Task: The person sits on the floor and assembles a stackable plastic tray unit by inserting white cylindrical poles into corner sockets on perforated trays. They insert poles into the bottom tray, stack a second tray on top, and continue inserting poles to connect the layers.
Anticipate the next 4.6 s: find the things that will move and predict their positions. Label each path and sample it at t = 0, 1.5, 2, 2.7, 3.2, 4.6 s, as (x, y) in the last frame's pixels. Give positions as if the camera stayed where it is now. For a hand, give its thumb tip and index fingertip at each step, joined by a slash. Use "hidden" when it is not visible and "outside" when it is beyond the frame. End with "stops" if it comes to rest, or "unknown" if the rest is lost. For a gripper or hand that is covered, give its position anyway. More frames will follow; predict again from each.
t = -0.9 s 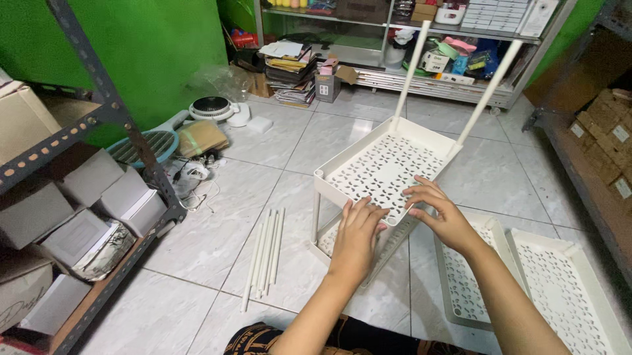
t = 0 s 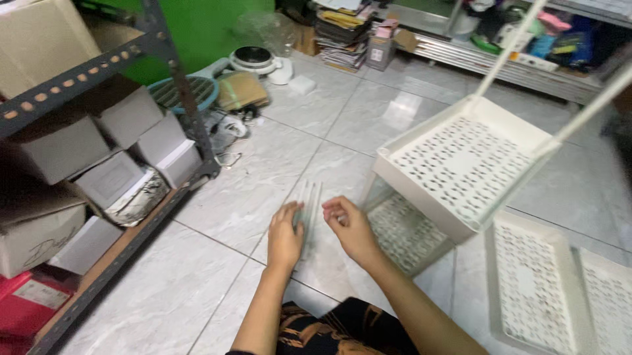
white cylindrical plastic pole: hidden (338, 156) (520, 130) (506, 154) (527, 157) (527, 158)
left hand: (300, 226)/(301, 205) (336, 212)/(337, 191) (452, 231)/(458, 203) (465, 245)/(452, 221) stops
right hand: (325, 216)/(324, 207) (342, 185)/(341, 180) (501, 173)/(487, 160) (490, 200)/(480, 187) (505, 177)/(503, 162) (537, 153)/(505, 162)

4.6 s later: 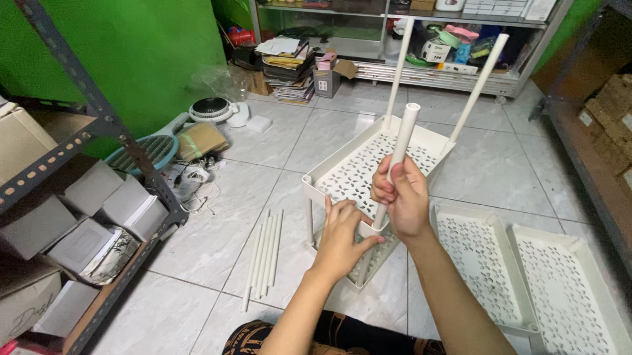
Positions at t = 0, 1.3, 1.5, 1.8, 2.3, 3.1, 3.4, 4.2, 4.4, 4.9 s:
white cylindrical plastic pole: (396, 166) (394, 169) (394, 169) (394, 170) (397, 171) (399, 163) (418, 220) stops
white cylindrical plastic pole: (276, 248) (276, 248) (276, 248) (276, 248) (276, 248) (276, 248) (276, 248) (276, 248) (277, 245) (272, 235)
left hand: (383, 242)/(368, 223) (383, 242)/(367, 227) (382, 242)/(366, 226) (383, 242)/(367, 226) (384, 242)/(368, 228) (367, 233)/(366, 221) (305, 236)/(308, 227) (269, 267)/(262, 247) (267, 272)/(265, 250) (269, 264)/(264, 244)
right hand: (399, 161)/(383, 171) (408, 166)/(391, 201) (401, 165)/(393, 199) (405, 165)/(383, 184) (414, 159)/(391, 179) (407, 160)/(396, 156) (344, 223)/(346, 221) (281, 254)/(286, 246) (278, 254)/(287, 245) (277, 245)/(279, 238)

